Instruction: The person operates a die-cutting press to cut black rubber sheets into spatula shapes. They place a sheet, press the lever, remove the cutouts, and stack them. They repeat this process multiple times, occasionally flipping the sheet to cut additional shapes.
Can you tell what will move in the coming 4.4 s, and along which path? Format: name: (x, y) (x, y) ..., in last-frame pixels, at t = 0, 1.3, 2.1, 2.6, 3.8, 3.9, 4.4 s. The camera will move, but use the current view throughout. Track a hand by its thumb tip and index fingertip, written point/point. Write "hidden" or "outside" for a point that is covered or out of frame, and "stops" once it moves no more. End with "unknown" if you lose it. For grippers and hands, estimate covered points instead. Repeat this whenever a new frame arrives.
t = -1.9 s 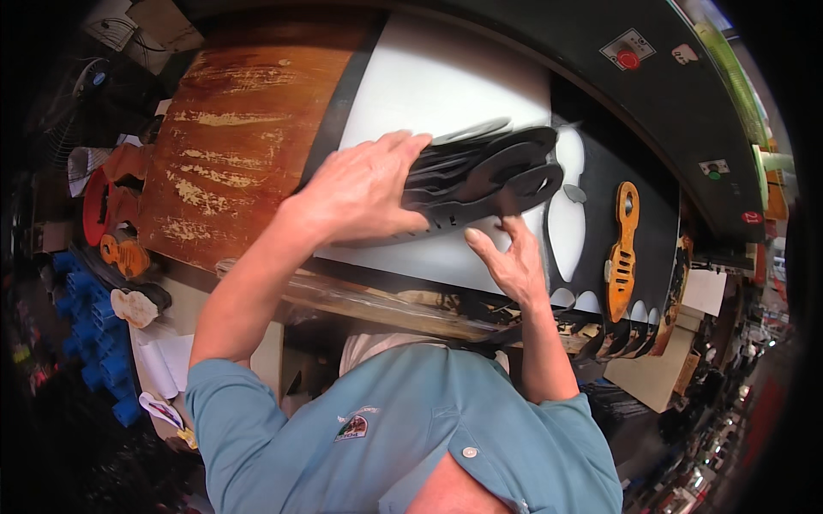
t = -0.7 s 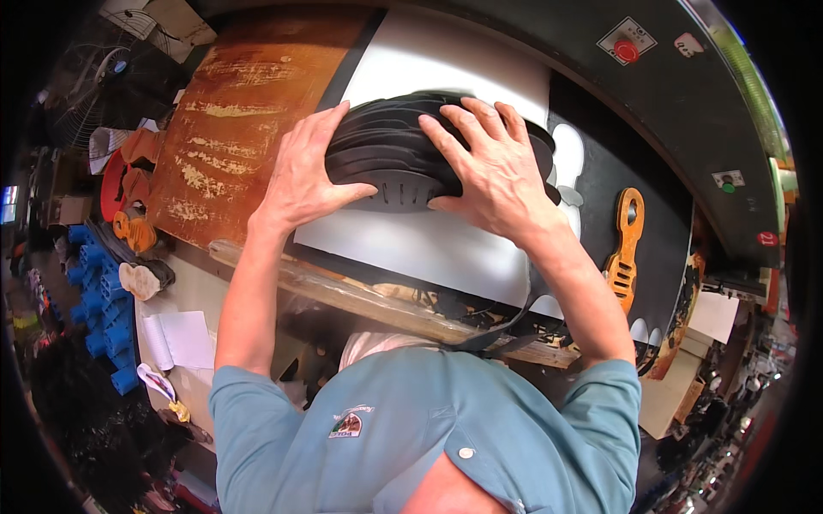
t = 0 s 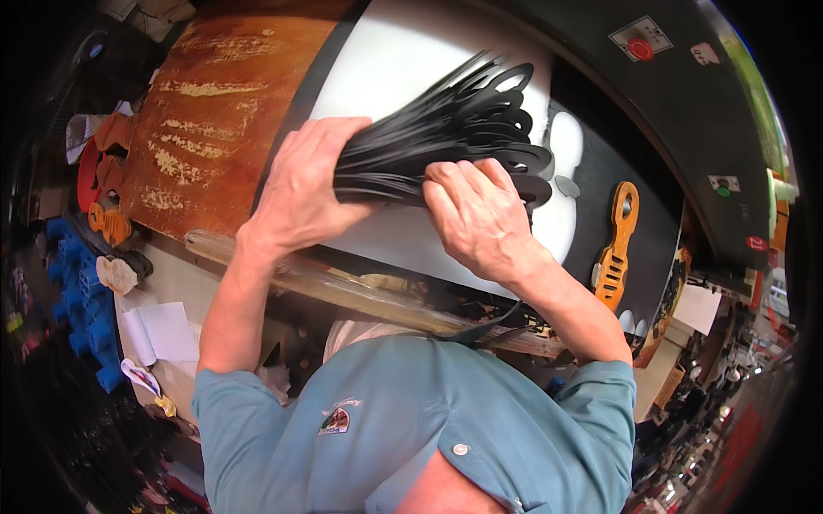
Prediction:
stack of black rubber cutouts: (431, 144) (428, 183) (370, 175) (405, 177) (432, 182) stops
black rubber spatula cutout: hidden hidden hidden hidden (459, 3) (426, 9) hidden
left hand: (364, 201)/(365, 111) (363, 214)/(378, 125) (343, 218)/(301, 113) (369, 208)/(353, 135) (368, 218)/(369, 129) (368, 218)/(371, 134) (369, 213)/(386, 114)
right hand: (438, 210)/(434, 190) (523, 149)/(494, 156) (431, 225)/(401, 122) (446, 212)/(433, 112) (641, 49)/(629, 22) (578, 43)/(559, 19) (513, 133)/(512, 104)

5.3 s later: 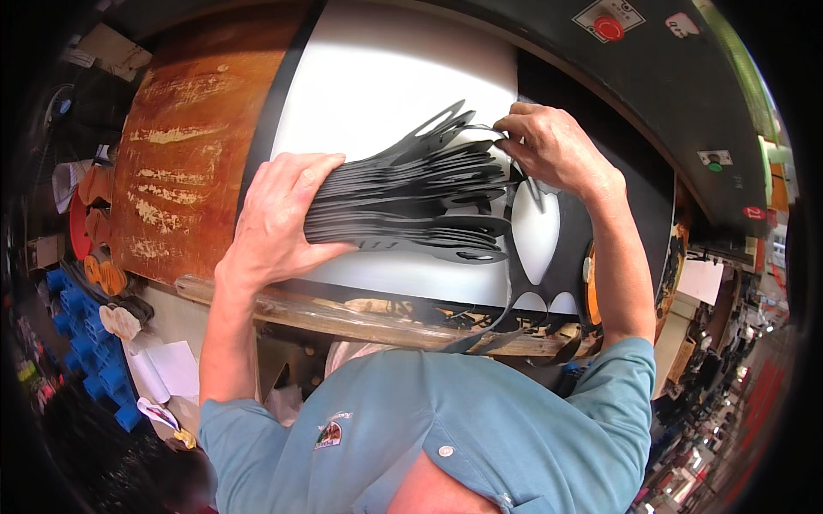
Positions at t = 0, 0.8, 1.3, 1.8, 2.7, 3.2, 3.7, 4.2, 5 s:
stack of black rubber cutouts: (399, 199) (389, 204) (386, 213) (396, 207) (403, 207) (401, 186) (374, 184) stops
black rubber spatula cutout: hidden hidden (416, 182) (376, 115) hidden hidden hidden hidden hidden
left hand: (341, 241)/(343, 156) (345, 242)/(345, 149) (345, 242)/(338, 154) (347, 247)/(341, 167) (341, 242)/(339, 156) (337, 244)/(333, 154) (334, 230)/(317, 137) (326, 224)/(310, 127) (334, 225)/(319, 144)
right hand: (506, 138)/(501, 126) (413, 158)/(420, 120) (536, 170)/(525, 147) (439, 108)/(421, 95) (439, 250)/(508, 160) (438, 239)/(494, 134) (411, 231)/(418, 140) (438, 200)/(429, 176) (591, 93)/(573, 68)

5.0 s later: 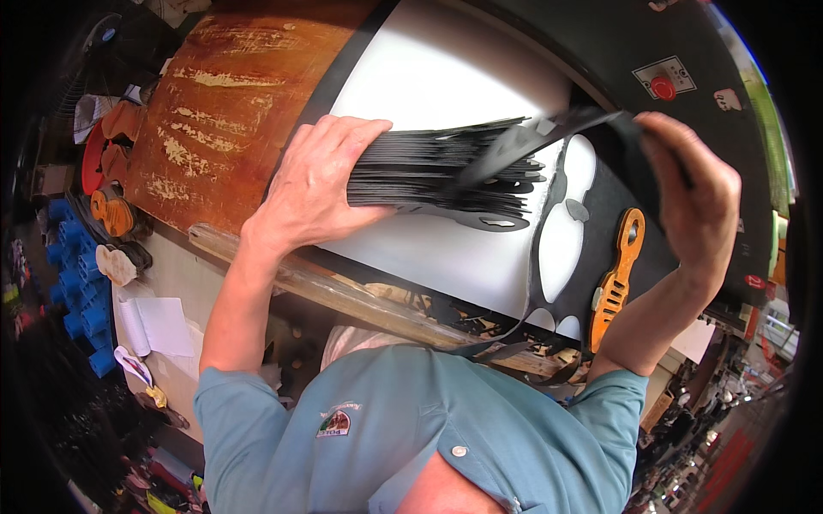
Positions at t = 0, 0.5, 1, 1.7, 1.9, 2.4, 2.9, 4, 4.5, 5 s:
stack of black rubber cutouts: (431, 170) (436, 177) (434, 171) (440, 189) (444, 196) (445, 187) (442, 183) (433, 189) (432, 201) (433, 193)
black rubber spatula cutout: (547, 128) (428, 129) hidden hidden hidden hidden hidden hidden hidden hidden
left hand: (378, 204)/(389, 121) (376, 195)/(391, 116) (382, 204)/(393, 116) (376, 238)/(383, 128) (374, 230)/(385, 130) (378, 230)/(396, 125) (370, 231)/(388, 134) (369, 232)/(382, 133) (375, 238)/(386, 146) (374, 237)/(385, 148)
right hand: (647, 138)/(638, 113) (475, 126)/(451, 117) (497, 206)/(494, 125) (459, 270)/(528, 144) (472, 254)/(541, 138) (468, 251)/(545, 139) (468, 232)/(531, 129) (469, 251)/(472, 211) (461, 276)/(470, 238) (483, 250)/(488, 215)

